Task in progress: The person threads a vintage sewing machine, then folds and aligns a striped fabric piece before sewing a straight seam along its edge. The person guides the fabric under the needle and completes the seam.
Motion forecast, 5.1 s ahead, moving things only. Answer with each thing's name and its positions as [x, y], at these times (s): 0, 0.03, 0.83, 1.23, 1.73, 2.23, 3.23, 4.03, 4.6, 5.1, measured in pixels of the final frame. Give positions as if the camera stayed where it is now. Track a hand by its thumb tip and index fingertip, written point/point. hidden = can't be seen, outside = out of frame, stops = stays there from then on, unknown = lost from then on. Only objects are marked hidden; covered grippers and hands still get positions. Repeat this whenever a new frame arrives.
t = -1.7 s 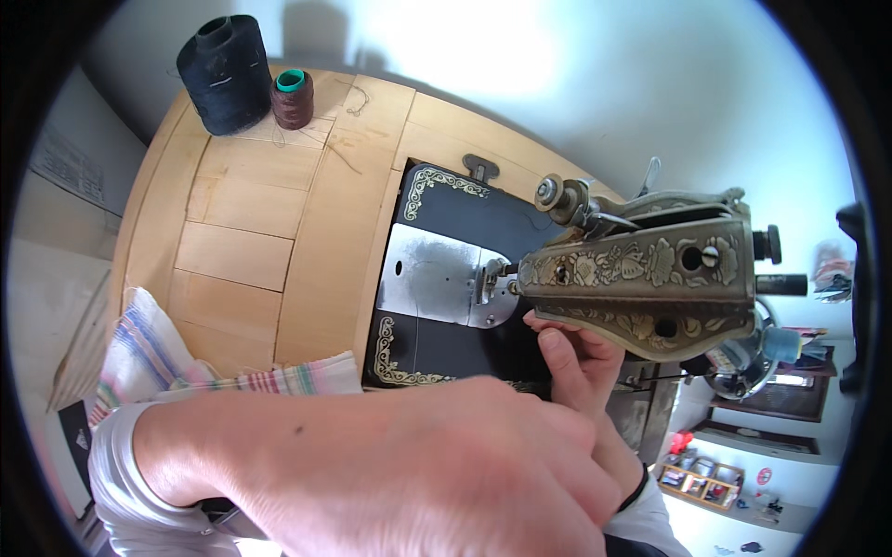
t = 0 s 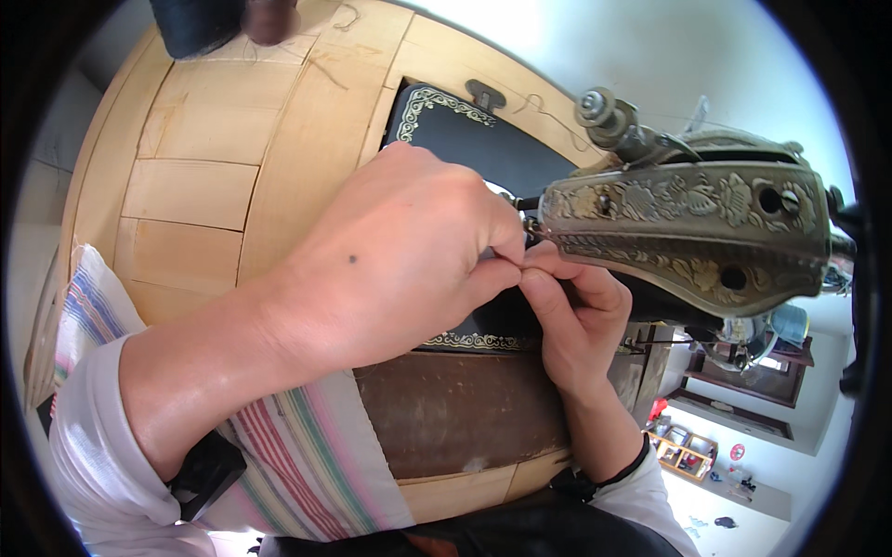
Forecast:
thin dark sewing thread: [523, 267] [524, 268] hidden hidden hidden [545, 275] [545, 277] hidden hidden hidden
left hand: [489, 275]/[489, 269] [488, 272]/[486, 269] [475, 226]/[462, 247] [469, 229]/[458, 233] [482, 229]/[474, 240] [504, 253]/[494, 262] [501, 243]/[492, 250] [506, 252]/[499, 270] [505, 253]/[495, 268] [501, 252]/[491, 267]
right hand: [518, 278]/[519, 263] [518, 278]/[519, 263] [499, 375]/[515, 350] [495, 376]/[516, 355] [502, 374]/[519, 349] [534, 294]/[550, 246] [558, 278]/[550, 271] [564, 303]/[559, 297] stops

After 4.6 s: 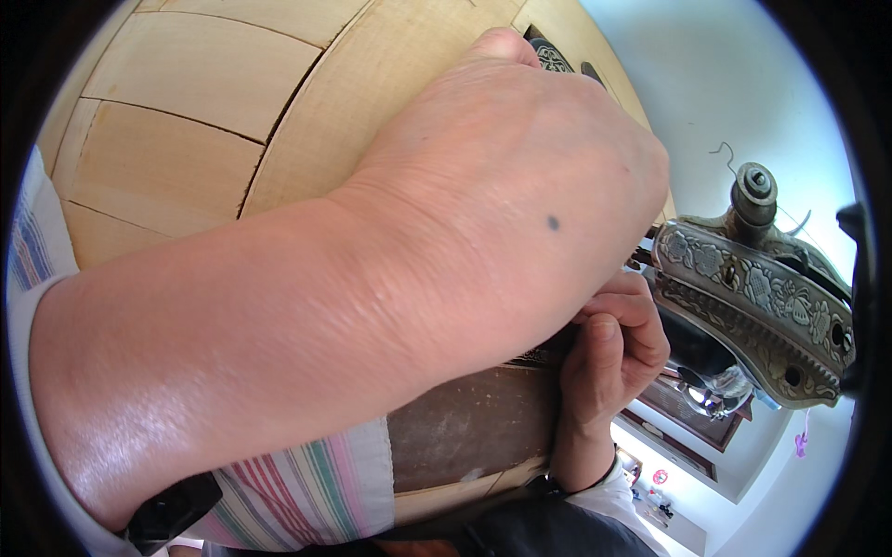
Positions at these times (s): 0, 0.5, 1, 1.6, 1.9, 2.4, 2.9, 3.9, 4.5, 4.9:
right hand: [582, 316]/[579, 308] [579, 317]/[578, 305] [577, 315]/[577, 303] [575, 314]/[576, 305] [575, 313]/[576, 303] [574, 313]/[575, 304] [576, 314]/[577, 305] [607, 275]/[623, 246] [600, 246]/[606, 221] [601, 245]/[610, 218]

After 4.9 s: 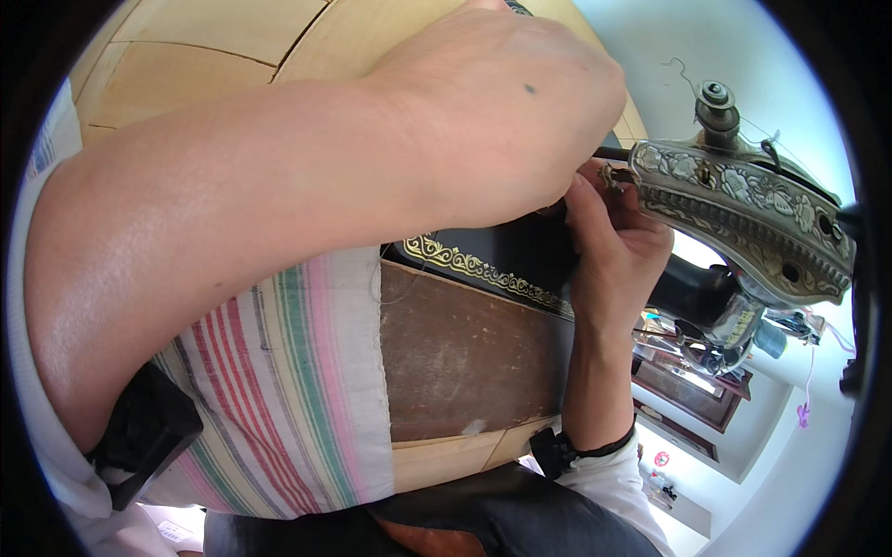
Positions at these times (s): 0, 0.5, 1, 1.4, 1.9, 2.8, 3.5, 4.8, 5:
thin dark sewing thread: hidden [583, 169] [570, 165] [555, 166] [557, 165] [567, 171] [584, 209] [589, 202] [587, 200]
left hand: [548, 159]/[517, 157] [562, 168]/[532, 154] [530, 140]/[516, 138] [519, 144]/[518, 131] [506, 157]/[496, 155] [529, 132]/[515, 122] [571, 128]/[552, 109] [492, 121]/[467, 98] [466, 37]/[431, 31]
right hand: [568, 176]/[576, 152] [573, 171]/[573, 164] [573, 176]/[565, 174] [557, 175]/[547, 180] [564, 171]/[560, 179] [570, 180]/[568, 188] [581, 221]/[581, 223] [604, 237]/[602, 239] [599, 232]/[595, 234]

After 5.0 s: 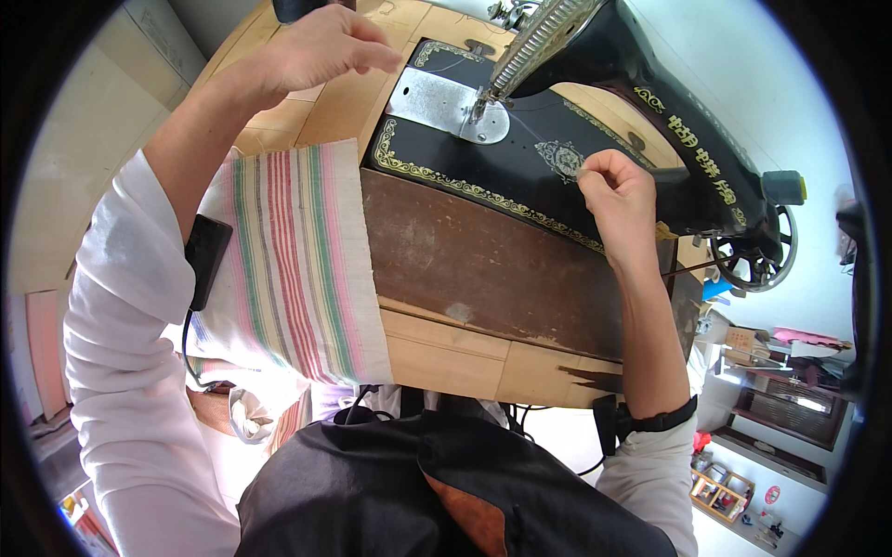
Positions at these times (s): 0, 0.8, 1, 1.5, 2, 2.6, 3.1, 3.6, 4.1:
thin dark sewing thread: [537, 139] [538, 148] [537, 149] [528, 159] [533, 193] [497, 163] [493, 159] [459, 65] [488, 115]
left hand: [383, 64]/[371, 70] [449, 125]/[441, 109] [418, 138]/[412, 128] [347, 57]/[338, 54] [519, 192]/[511, 186] [495, 222]/[494, 214] [493, 207]/[492, 203] outside [465, 125]/[467, 114]
right hand: [582, 174]/[579, 178] [581, 182]/[579, 183] [580, 188]/[579, 188] [556, 161]/[554, 163] [537, 200]/[542, 201] [769, 233]/[774, 216] [799, 233]/[776, 220] [799, 264]/[785, 240] [711, 248]/[705, 194]

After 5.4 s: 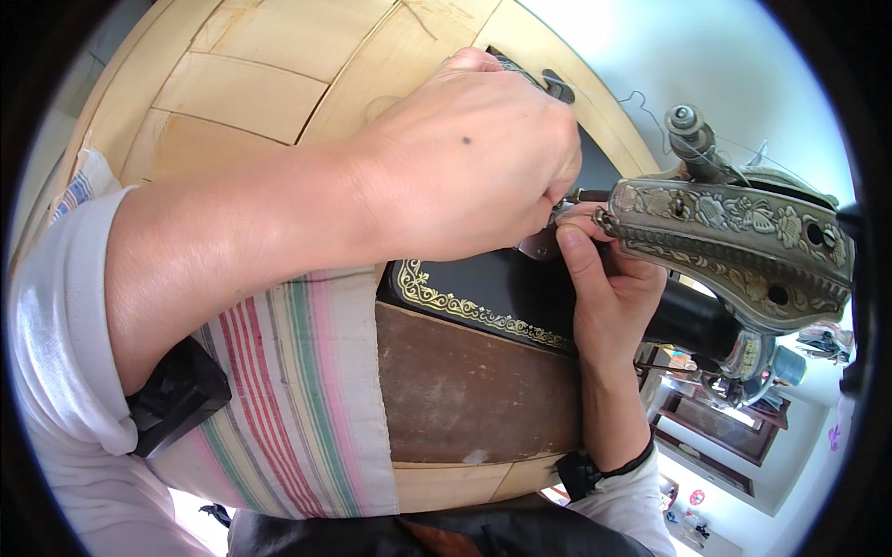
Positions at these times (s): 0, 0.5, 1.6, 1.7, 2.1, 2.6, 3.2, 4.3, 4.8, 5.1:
thin dark sewing thread: [559, 212] [573, 210] [575, 210] [575, 210] [582, 212] [581, 213] [580, 213] [590, 243] [596, 261] [580, 263]
left hand: [522, 185]/[506, 199] [509, 190]/[514, 192] [517, 190]/[522, 192] [517, 189]/[522, 192] [524, 184]/[532, 187] [510, 193]/[519, 195] [510, 200]/[515, 199] [600, 438]/[606, 442] [581, 413]/[584, 411] [529, 370]/[521, 369]
right hand: [562, 233]/[567, 223] [568, 283]/[582, 318] [569, 278]/[576, 310] [569, 278]/[576, 310] [572, 280]/[578, 310] [573, 280]/[577, 309] [569, 281]/[576, 311] [546, 292]/[556, 317] [543, 303]/[559, 324] [544, 304]/[558, 322]

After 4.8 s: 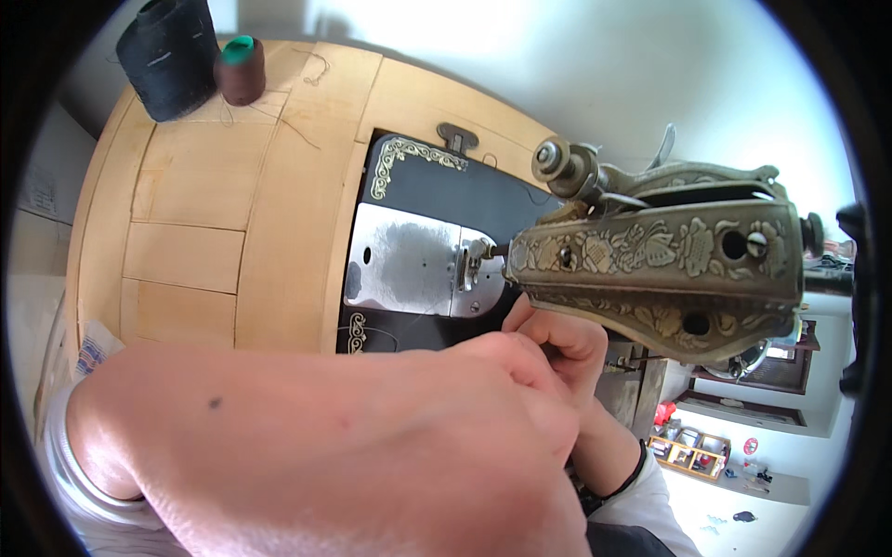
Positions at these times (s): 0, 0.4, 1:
thin dark sewing thread: [513, 309] [507, 309] [499, 274]
left hand: [524, 453]/[524, 452] [477, 418]/[468, 420] [444, 235]/[434, 242]
right hand: [493, 346]/[515, 360] [496, 345]/[516, 357] [529, 296]/[534, 275]

